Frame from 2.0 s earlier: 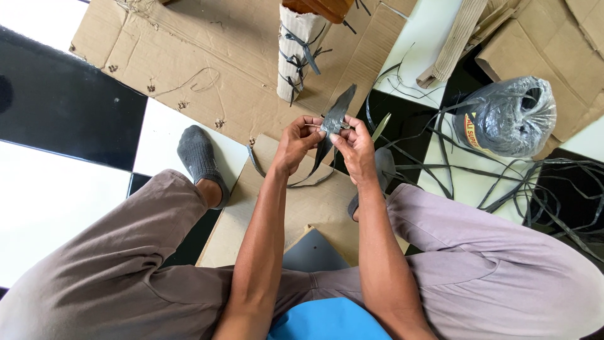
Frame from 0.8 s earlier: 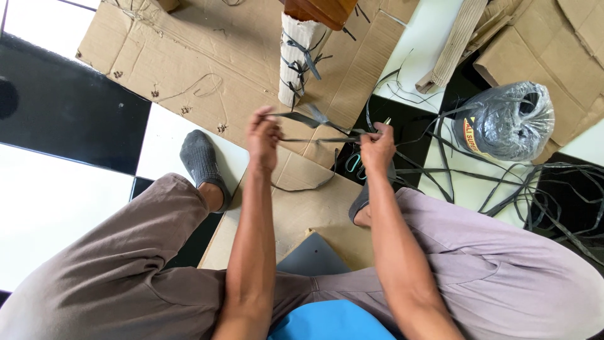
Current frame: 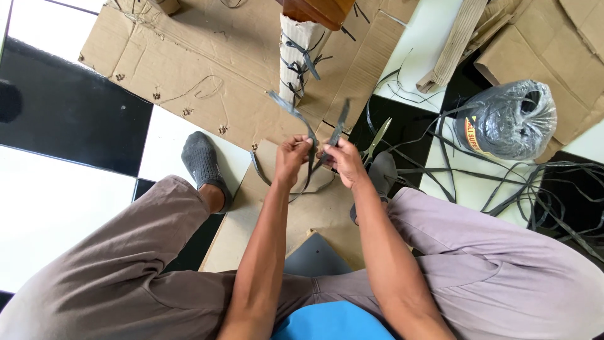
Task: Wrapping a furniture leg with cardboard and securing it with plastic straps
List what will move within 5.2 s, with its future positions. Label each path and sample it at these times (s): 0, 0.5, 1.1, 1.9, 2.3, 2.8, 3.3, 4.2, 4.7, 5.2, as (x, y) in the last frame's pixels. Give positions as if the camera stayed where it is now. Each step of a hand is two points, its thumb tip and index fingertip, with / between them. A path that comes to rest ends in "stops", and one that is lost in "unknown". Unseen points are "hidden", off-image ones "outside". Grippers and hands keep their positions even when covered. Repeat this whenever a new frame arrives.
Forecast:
black plastic raffia strap: (319, 144) (325, 143) (325, 144) (378, 141) (321, 144) (317, 154) (310, 141) (318, 141) (316, 140) (273, 148)
left hand: (313, 140)/(309, 138) (322, 143)/(319, 142) (319, 145)/(317, 146) (193, 120)/(200, 122) (312, 140)/(310, 138) (295, 135)/(298, 136) (318, 139)/(314, 142) (321, 143)/(317, 143) (317, 141)/(318, 143) (227, 131)/(228, 136)
right hand: (324, 146)/(325, 140) (323, 145)/(324, 144) (324, 147)/(323, 148) (392, 144)/(388, 143) (320, 143)/(322, 144) (328, 140)/(322, 138) (316, 149)/(319, 146) (325, 146)/(324, 144) (333, 144)/(331, 144) (384, 148)/(388, 152)

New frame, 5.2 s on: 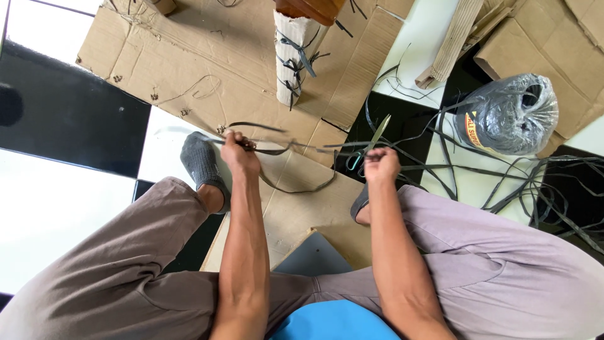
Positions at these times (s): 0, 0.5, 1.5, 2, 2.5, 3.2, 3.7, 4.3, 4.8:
black plastic raffia strap: (274, 147) (290, 144) (297, 158) (398, 88) (343, 63) stops
black plastic raffia strap: (293, 192) (293, 192) (293, 192) (300, 191) (308, 166) (319, 130) (315, 131) (324, 137) (324, 137)
left hand: (229, 130)/(229, 135) (303, 131)/(299, 137) (283, 140)/(289, 141) (333, 192)/(323, 180) (317, 163)/(314, 163) (328, 137)/(318, 133) (324, 124)/(315, 124) (332, 137)/(323, 135) (313, 121)/(308, 122)
right hand: (385, 146)/(388, 150) (333, 126)/(336, 125) (312, 162)/(309, 172) (402, 85)/(389, 83) (361, 106)/(354, 110) (317, 125)/(321, 120) (322, 137)/(320, 130) (325, 144)/(327, 141) (329, 142)/(329, 138)

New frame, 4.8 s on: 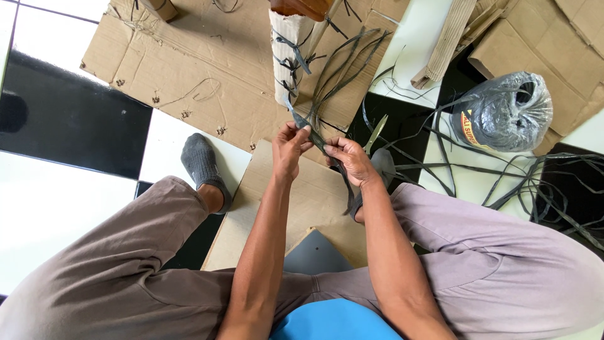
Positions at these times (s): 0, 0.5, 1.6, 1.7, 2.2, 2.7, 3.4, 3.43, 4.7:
left hand: (309, 127)/(304, 127) (322, 135)/(315, 134) (313, 128)/(309, 126) (313, 126)/(311, 126) (318, 132)/(313, 130) (315, 130)/(308, 132) (313, 132)/(308, 127) (313, 132)/(308, 126) (314, 141)/(311, 143)
right hand: (324, 147)/(325, 143) (317, 145)/(320, 143) (314, 139)/(318, 139) (316, 137)/(318, 138) (320, 130)/(319, 134) (319, 131)/(319, 136) (319, 134)/(319, 135) (319, 136)/(319, 137) (319, 141)/(322, 141)

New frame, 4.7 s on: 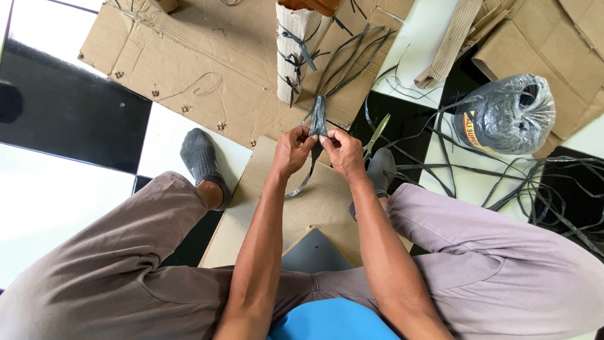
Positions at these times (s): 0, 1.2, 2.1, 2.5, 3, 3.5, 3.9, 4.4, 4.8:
black plastic raffia strap: (317, 140) (231, 116) (317, 134) (315, 133) (317, 133) (325, 148) (418, 132) (344, 122) (330, 120)
left hand: (315, 139)/(313, 141) (234, 109)/(237, 112) (317, 132)/(314, 132) (315, 131)/(313, 132) (317, 133)/(315, 132) (257, 113)/(258, 115) (212, 110)/(211, 109) (294, 112)/(297, 111) (305, 116)/(309, 119)
right hand: (321, 139)/(324, 139) (427, 121)/(426, 124) (321, 131)/(321, 133) (319, 135)/(321, 136) (323, 132)/(327, 133) (374, 134)/(364, 134) (432, 129)/(441, 130) (340, 113)/(338, 114) (326, 111)/(326, 113)

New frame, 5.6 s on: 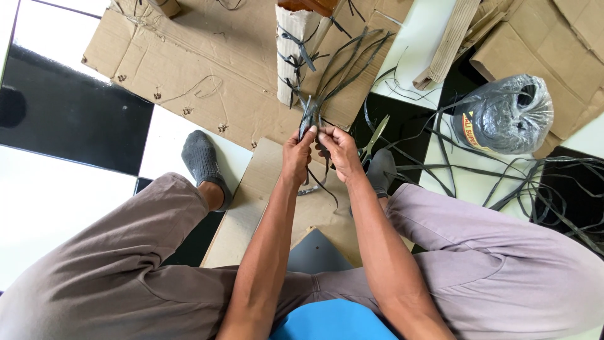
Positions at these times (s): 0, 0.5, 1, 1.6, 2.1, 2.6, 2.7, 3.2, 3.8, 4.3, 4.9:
black plastic raffia strap: (312, 134) (315, 134) (315, 134) (316, 135) (317, 136) (262, 149) (250, 149) (271, 138) (289, 131) (320, 129) (456, 111)
left hand: (314, 128)/(312, 138) (314, 127)/(313, 139) (319, 133)/(314, 135) (319, 138)/(315, 137) (320, 138)/(317, 142) (234, 124)/(234, 124) (206, 125)/(207, 126) (271, 119)/(274, 121) (284, 120)/(296, 126) (268, 114)/(279, 119) (202, 143)/(204, 136)
right hand: (319, 135)/(317, 130) (320, 139)/(319, 141) (321, 139)/(321, 140) (323, 139)/(323, 137) (327, 138)/(327, 136) (389, 137)/(389, 140) (415, 140)/(413, 142) (352, 121)/(347, 120) (299, 146)/(297, 141) (354, 130)/(347, 139) (462, 100)/(443, 99)

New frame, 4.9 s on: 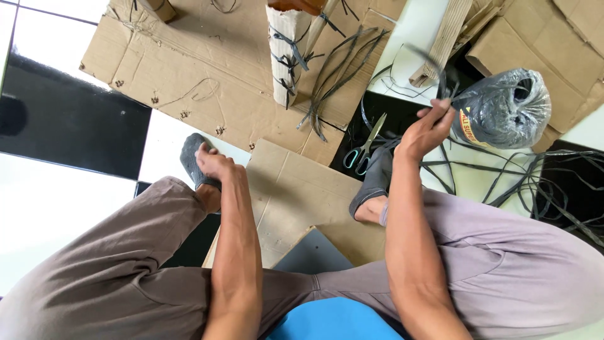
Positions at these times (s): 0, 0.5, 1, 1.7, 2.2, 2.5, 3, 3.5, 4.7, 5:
black plastic raffia strap: (436, 106) (301, 111) stops
thin black plastic strip: hidden (369, 109) (318, 114) (321, 128) (331, 102) (318, 113) (322, 119) (289, 122) (269, 122) (266, 123)
left hand: (200, 150)/(202, 143) (310, 164)/(300, 152) (308, 119)/(310, 119) (261, 91)/(261, 90) (221, 100)/(229, 60) (269, 94)/(285, 73) (276, 102)/(276, 100) (272, 114)/(273, 116) (276, 128)/(276, 131) (269, 136)/(270, 129)
right hand: (448, 97)/(431, 97) (368, 105)/(367, 107) (322, 119)/(317, 125) (321, 130)/(322, 130) (340, 93)/(339, 95) (316, 98)/(315, 98) (323, 107)/(321, 113) (287, 127)/(287, 127) (267, 118)/(265, 104) (267, 119)/(260, 111)

